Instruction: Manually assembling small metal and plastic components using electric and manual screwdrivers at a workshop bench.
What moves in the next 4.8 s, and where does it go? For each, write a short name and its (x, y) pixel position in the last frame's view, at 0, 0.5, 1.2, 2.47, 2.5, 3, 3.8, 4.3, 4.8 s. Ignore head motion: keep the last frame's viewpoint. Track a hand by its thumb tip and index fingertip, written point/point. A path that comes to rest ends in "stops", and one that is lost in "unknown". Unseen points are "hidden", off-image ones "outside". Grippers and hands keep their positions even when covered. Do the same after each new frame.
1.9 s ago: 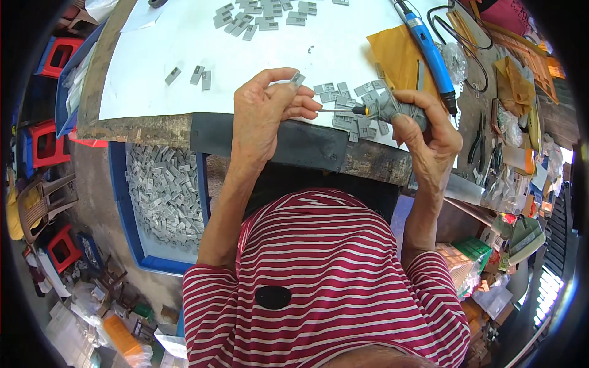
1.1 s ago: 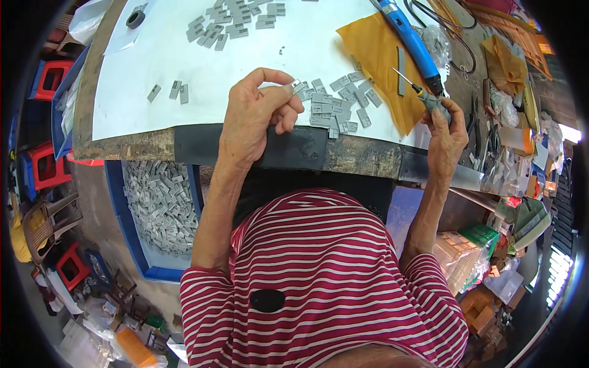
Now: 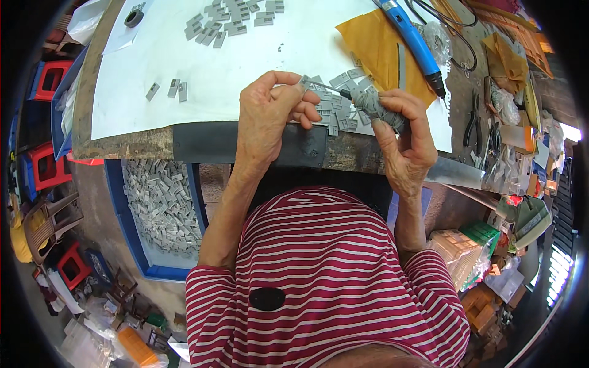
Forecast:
manual screwdriver with gray wrapped handle: (365, 101) (364, 102) (363, 102) hidden hidden (359, 107) (358, 108) (362, 115) (426, 113)

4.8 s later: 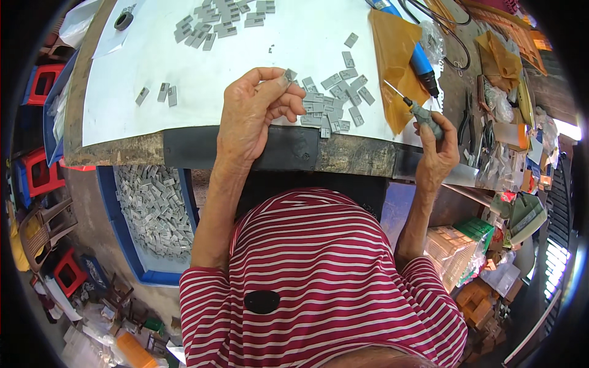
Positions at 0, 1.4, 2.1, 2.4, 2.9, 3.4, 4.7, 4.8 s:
small gray plastic piece with metal insert: (289, 76) (274, 64) (280, 71) (280, 74) (286, 77) stops
left hand: (282, 77)/(286, 77) (268, 66)/(273, 64) (274, 72)/(282, 72) unknown
right hand: (423, 125)/(431, 114) (319, 78)/(297, 60) (294, 73)/(284, 65) (295, 76)/(288, 65) (298, 77)/(295, 70) (297, 79)/(295, 73) (298, 74)/(294, 73) (298, 74)/(294, 73)

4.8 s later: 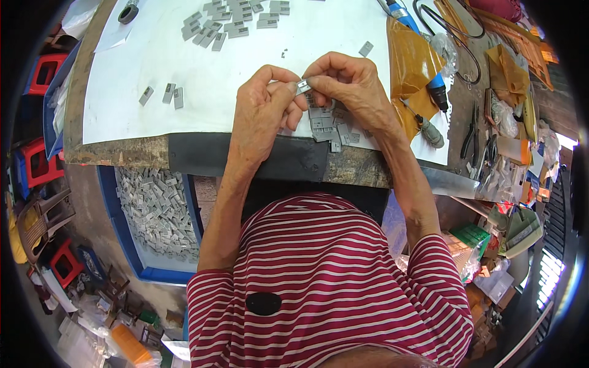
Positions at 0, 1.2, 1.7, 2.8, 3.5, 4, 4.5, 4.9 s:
blue electric screwdriver: (421, 50) (421, 50) (421, 50) (420, 40) (515, 67) (418, 28) (390, 21) (405, 30)
small gray plastic piece with metal insert: (303, 86) (298, 85) (257, 83) stops
left hand: (293, 85)/(299, 82) (298, 95)/(295, 78) (255, 91)/(252, 77) (256, 89)/(254, 77) (257, 85)/(255, 75) stops
right hand: (311, 82)/(307, 81) (312, 82)/(307, 76) (342, 59)/(333, 50) (427, 78)/(434, 57) (496, 90)/(489, 60) (380, 22)/outside (334, 6)/outside (380, 26)/outside

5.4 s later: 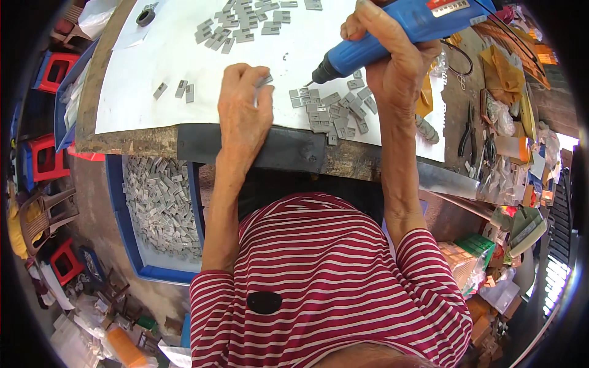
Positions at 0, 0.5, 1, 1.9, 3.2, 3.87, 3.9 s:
blue electric screwdriver: (401, 28) (414, 39) (423, 38) (422, 31) (431, 41) (426, 38) (425, 37)
left hand: (265, 89)/(264, 74) (307, 98)/(305, 88) (304, 95)/(302, 88) (286, 86)/(295, 79) (287, 80)/(306, 82) (259, 86)/(255, 79) (260, 84)/(257, 77)
right hand: (371, 3)/outside (391, 4)/outside (399, 9)/outside (457, 27)/outside (458, 41)/(463, 9) (423, 10)/outside (411, 4)/outside

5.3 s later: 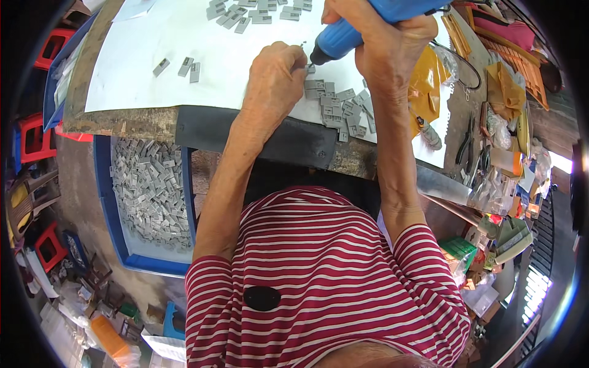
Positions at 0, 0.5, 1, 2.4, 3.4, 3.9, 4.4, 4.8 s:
blue electric screwdriver: (375, 16) (374, 14) (373, 13) (414, 27) (450, 63) (436, 57) (439, 57) (441, 58)
small gray plastic piece with metal insert: (308, 70) (309, 70) (308, 69) (305, 70) (294, 64) (209, 63) hidden hidden
bunch of three gray plastic pieces: (181, 69) (181, 69) (181, 69) (181, 69) (181, 69) (170, 64) hidden hidden
left hand: (299, 70)/(300, 61) (300, 70)/(301, 60) (299, 69)/(300, 60) (308, 75)/(304, 67) (296, 64)/(290, 58) (206, 62)/(202, 59) (126, 125)/(123, 123) (181, 59)/(176, 44)
right hand: outside outside outside (343, 57)/(362, 24) (445, 46)/(443, 23) (429, 41)/(428, 22) (428, 40)/(433, 24) (429, 39)/(432, 26)

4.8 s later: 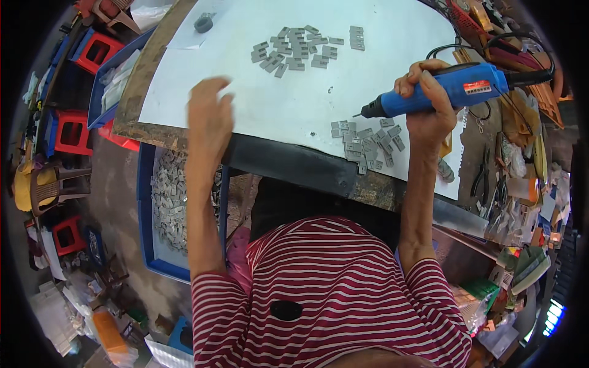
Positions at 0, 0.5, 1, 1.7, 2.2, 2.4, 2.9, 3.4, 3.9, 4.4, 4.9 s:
blue electric screwdriver: (435, 94) (443, 95) (433, 84) (397, 56) (429, 79) (431, 81) stops
pile of gray plastic pieces: (294, 50) (301, 47) (305, 70) (302, 80) stops
left hand: (229, 96)/(225, 82) (303, 45)/(304, 30) (309, 72)/(309, 54) (315, 84)/(308, 61) (330, 110)/(335, 100) (332, 112)/(333, 102) (333, 110)/(332, 103) (333, 110)/(332, 105) (313, 115)/(314, 103) (311, 119)/(314, 107) (321, 123)/(325, 114)
right hand: (424, 78)/(426, 66) (432, 81)/(437, 66) (416, 70)/(419, 56) (377, 38)/(381, 30) (418, 56)/(419, 45) (422, 61)/(422, 50) (423, 59)/(422, 48) (425, 63)/(424, 50) stops

